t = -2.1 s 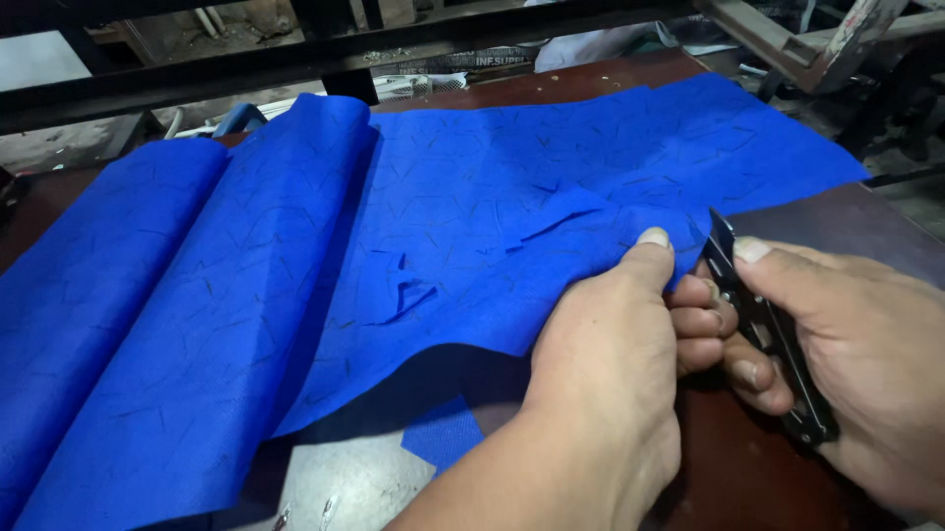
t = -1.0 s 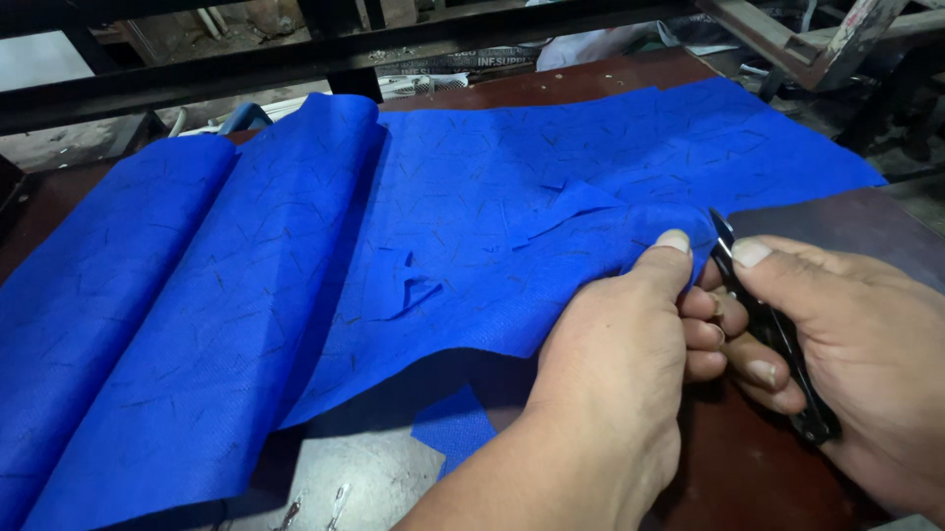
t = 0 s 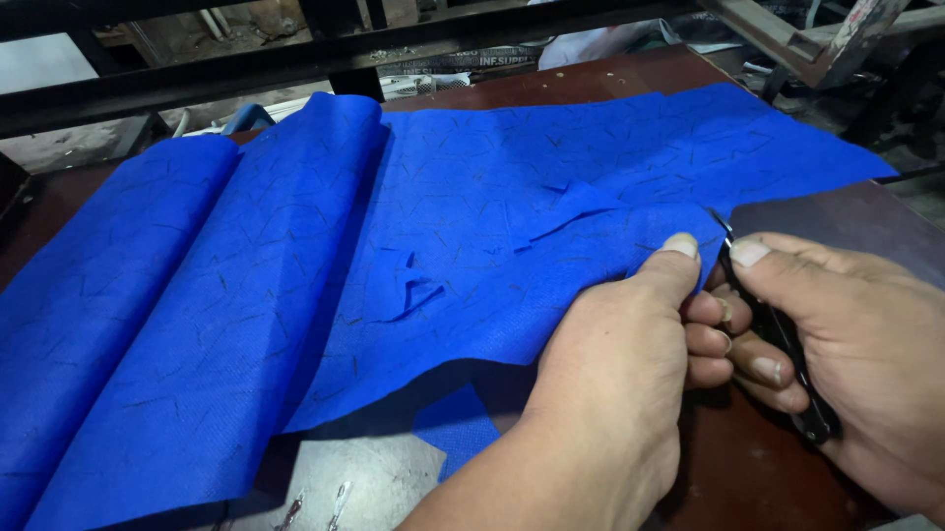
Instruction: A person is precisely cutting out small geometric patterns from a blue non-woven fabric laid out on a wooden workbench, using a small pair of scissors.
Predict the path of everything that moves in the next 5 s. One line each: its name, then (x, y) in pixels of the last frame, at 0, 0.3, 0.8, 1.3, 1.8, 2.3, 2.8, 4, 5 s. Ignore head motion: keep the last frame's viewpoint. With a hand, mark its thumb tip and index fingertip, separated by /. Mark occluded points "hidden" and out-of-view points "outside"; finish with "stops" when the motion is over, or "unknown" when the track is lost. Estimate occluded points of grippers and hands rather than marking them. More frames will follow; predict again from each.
black thread snips: (771, 324) (770, 321) (766, 316) (772, 316) (773, 323) (845, 241) (765, 262) (766, 194) (720, 282)
large blue fabric sheet: (419, 242) (421, 242) (419, 240) (420, 239) (421, 242) (418, 240) (418, 242) (388, 231) (406, 230)
left hand: (685, 237)/(716, 293) (690, 239)/(724, 299) (697, 243)/(733, 304) (694, 244)/(729, 303) (694, 245)/(731, 306) (671, 252)/(717, 307) (655, 259)/(692, 274) (586, 203)/(593, 189) (572, 197)/(610, 229)
right hand: (736, 250)/(733, 299) (738, 237)/(728, 305) (726, 238)/(718, 313) (730, 235)/(728, 305) (721, 241)/(725, 303) (817, 242)/(804, 290) (726, 190)/(686, 232) (699, 138)/(658, 175) (667, 233)/(628, 285)

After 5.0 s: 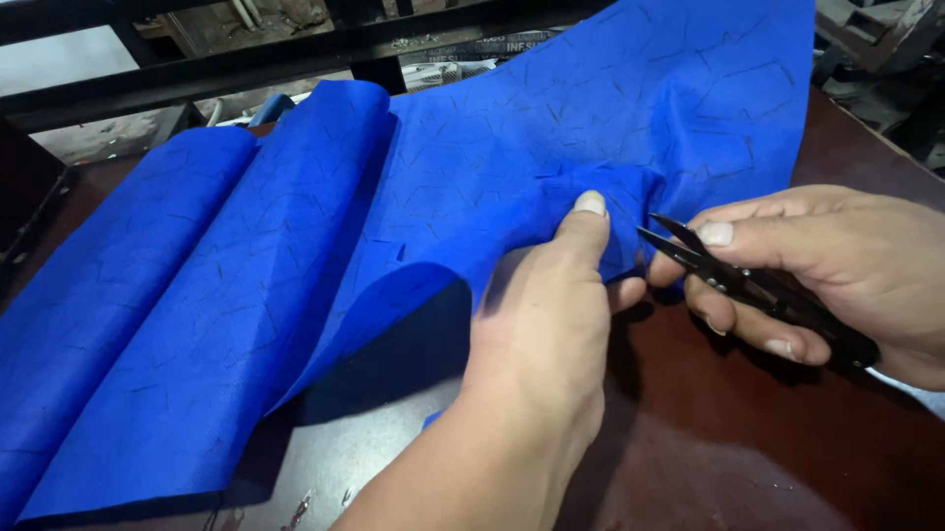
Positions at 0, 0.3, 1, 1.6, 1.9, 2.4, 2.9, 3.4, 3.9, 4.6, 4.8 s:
black thread snips: (756, 291) (749, 289) (765, 262) (742, 273) (741, 272) (740, 277) (742, 280) (737, 278) (726, 274) stops
left hand: (592, 196)/(633, 232) (574, 197)/(611, 222) (607, 219)/(650, 231) (624, 232)/(659, 254) (629, 233)/(660, 246) (630, 235)/(664, 251) (635, 233)/(667, 259) (599, 210)/(644, 245) (604, 221)/(638, 248) (611, 220)/(643, 244) (616, 222)/(647, 250)
right hand: (698, 235)/(653, 289) (689, 238)/(649, 292) (693, 212)/(654, 275) (685, 221)/(647, 280) (680, 221)/(658, 273) (677, 224)/(659, 273) (675, 224)/(666, 277) (672, 223)/(673, 289) (662, 212)/(692, 300) (664, 217)/(690, 295) (656, 212)/(684, 293)

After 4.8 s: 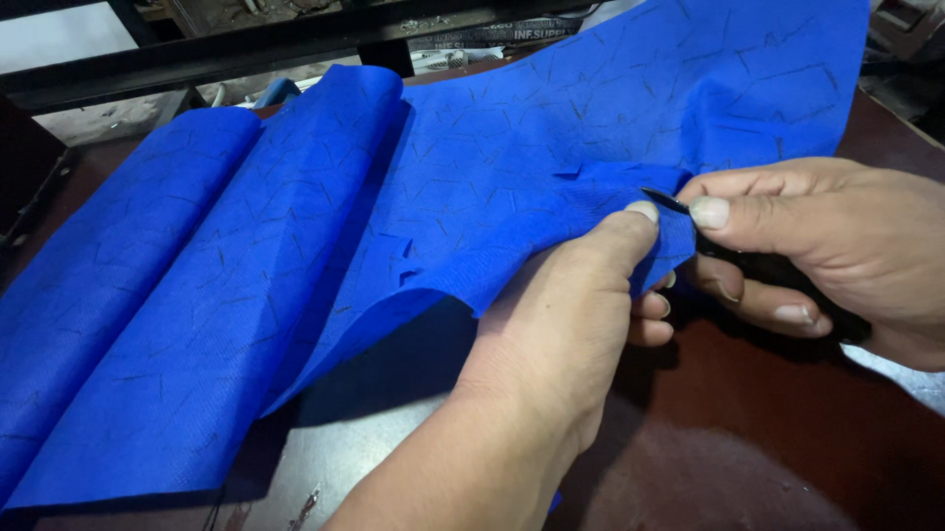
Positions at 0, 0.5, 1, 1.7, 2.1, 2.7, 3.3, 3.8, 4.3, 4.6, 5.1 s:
black thread snips: (756, 265) (753, 261) (750, 267) (774, 221) (808, 211) (807, 319) (780, 303) (772, 301) (795, 300) (807, 296) (806, 292)
large blue fabric sheet: (421, 221) (419, 219) (417, 220) (419, 217) (434, 212) (451, 195) (461, 199) (465, 198) (471, 195) (475, 202) (481, 199)
left hand: (643, 208)/(673, 240) (656, 211)/(670, 238) (661, 197)/(684, 236) (594, 182)/(672, 227) (562, 208)/(670, 214) (645, 177)/(687, 215) (634, 173)/(685, 229) (672, 181)/(713, 232) (646, 114)/(720, 160) (653, 154)/(732, 211) (665, 204)/(745, 283)
right hand: (683, 200)/(709, 285) (682, 196)/(712, 287) (672, 201)/(689, 277) (712, 183)/(707, 217) (727, 199)/(738, 180) (772, 229)/(699, 260) (744, 213)/(710, 256) (733, 215)/(750, 265) (750, 205)/(762, 258) (758, 211)/(757, 270) (764, 195)/(744, 275)

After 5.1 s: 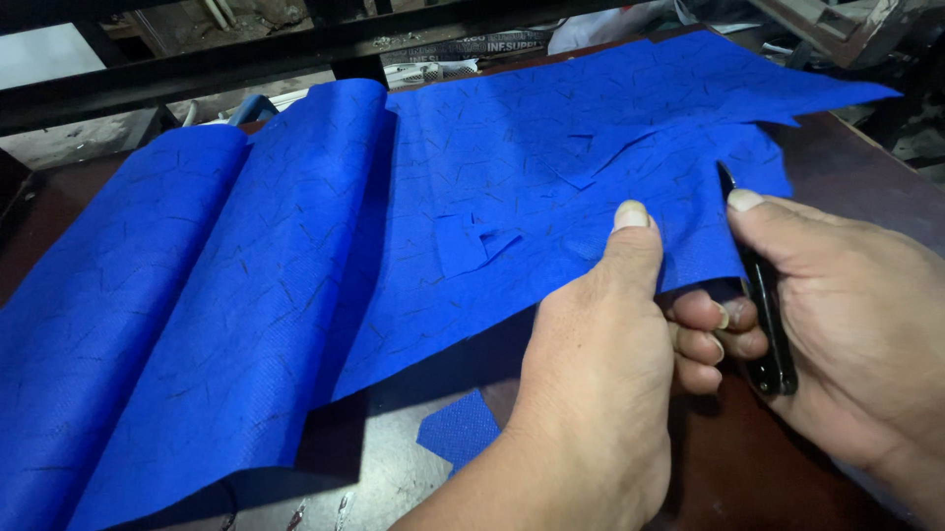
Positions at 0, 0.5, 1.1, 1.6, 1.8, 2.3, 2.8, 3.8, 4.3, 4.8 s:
black thread snips: (759, 286) (759, 287) (762, 274) (757, 266) (756, 259) (755, 256) (755, 257) (753, 255) (746, 186) (778, 237)
large blue fabric sheet: (452, 211) (451, 211) (458, 213) (456, 214) (454, 215) (454, 216) (452, 218) (453, 229) (453, 233) (453, 225)
left hand: (626, 209)/(702, 280) (629, 206)/(701, 271) (672, 217)/(731, 299) (678, 221)/(731, 306) (678, 224)/(727, 310) (682, 222)/(732, 332) (688, 227)/(739, 361) (686, 231)/(729, 361) (652, 230)/(656, 317) (913, 106)/(697, 173)
right hand: (717, 198)/(703, 273) (731, 189)/(711, 287) (723, 180)/(704, 269) (723, 171)/(710, 258) (721, 172)/(709, 255) (717, 165)/(723, 245) (719, 165)/(734, 243) (730, 176)/(738, 213) (758, 180)/(747, 215) (736, 251)/(694, 243)

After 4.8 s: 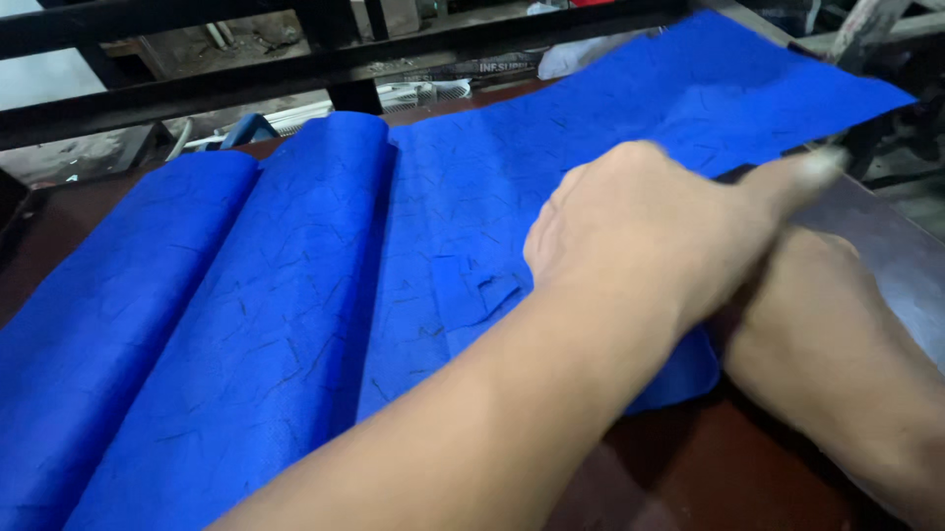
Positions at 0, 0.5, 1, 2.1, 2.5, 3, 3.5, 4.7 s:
black thread snips: (745, 260) (777, 311) (756, 253) (725, 326) (745, 247) (725, 254) (686, 250) (696, 247)
large blue fabric sheet: (443, 251) (437, 250) (437, 253) (411, 248) (389, 252) (382, 253) stops
small blue fabric cutout: hidden hidden hidden hidden (602, 260) (579, 269) (586, 270) (582, 277)
left hand: (831, 155)/(666, 203) (643, 251)/(635, 239) (673, 219)/(637, 121) (627, 264)/(626, 284) (593, 267)/(589, 263) (562, 284)/(581, 261) (573, 260)/(584, 274) (559, 281)/(583, 266)
right hand: (707, 273)/(670, 265) (725, 246)/(701, 259) (710, 174)/(698, 186) (656, 285)/(663, 270) (686, 170)/(646, 201) (653, 206)/(632, 270) (626, 222)/(666, 290) (638, 225)/(639, 282)

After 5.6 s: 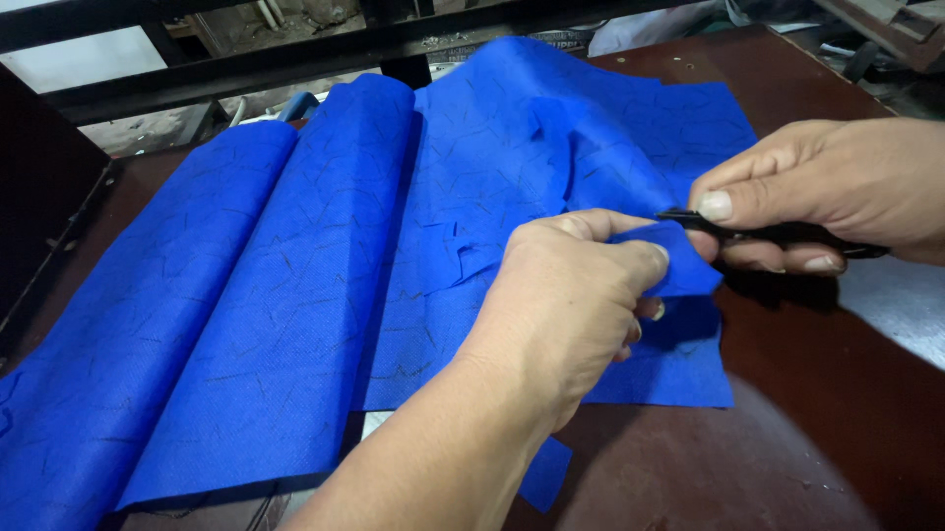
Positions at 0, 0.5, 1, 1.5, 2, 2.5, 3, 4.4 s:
black thread snips: (771, 232) (748, 231) (757, 238) (748, 228) (725, 230) (737, 279) (734, 279) (713, 279)
small blue fabric cutout: (673, 258) (630, 227) (650, 233) (646, 229) (601, 164) (608, 197) (598, 191) (597, 188)
left hand: (652, 261)/(686, 245) (627, 214)/(608, 217) (648, 222)/(621, 217) (628, 252)/(606, 254) (593, 178)/(568, 204) (606, 202)/(562, 225) (605, 196)/(558, 225) (611, 193)/(571, 219)
right hand: (688, 203)/(714, 269) (685, 180)/(678, 209) (680, 212)/(694, 202) (664, 190)/(660, 183) (681, 162)/(650, 184) (732, 198)/(666, 205) (713, 202)/(662, 220) (680, 208)/(646, 253)

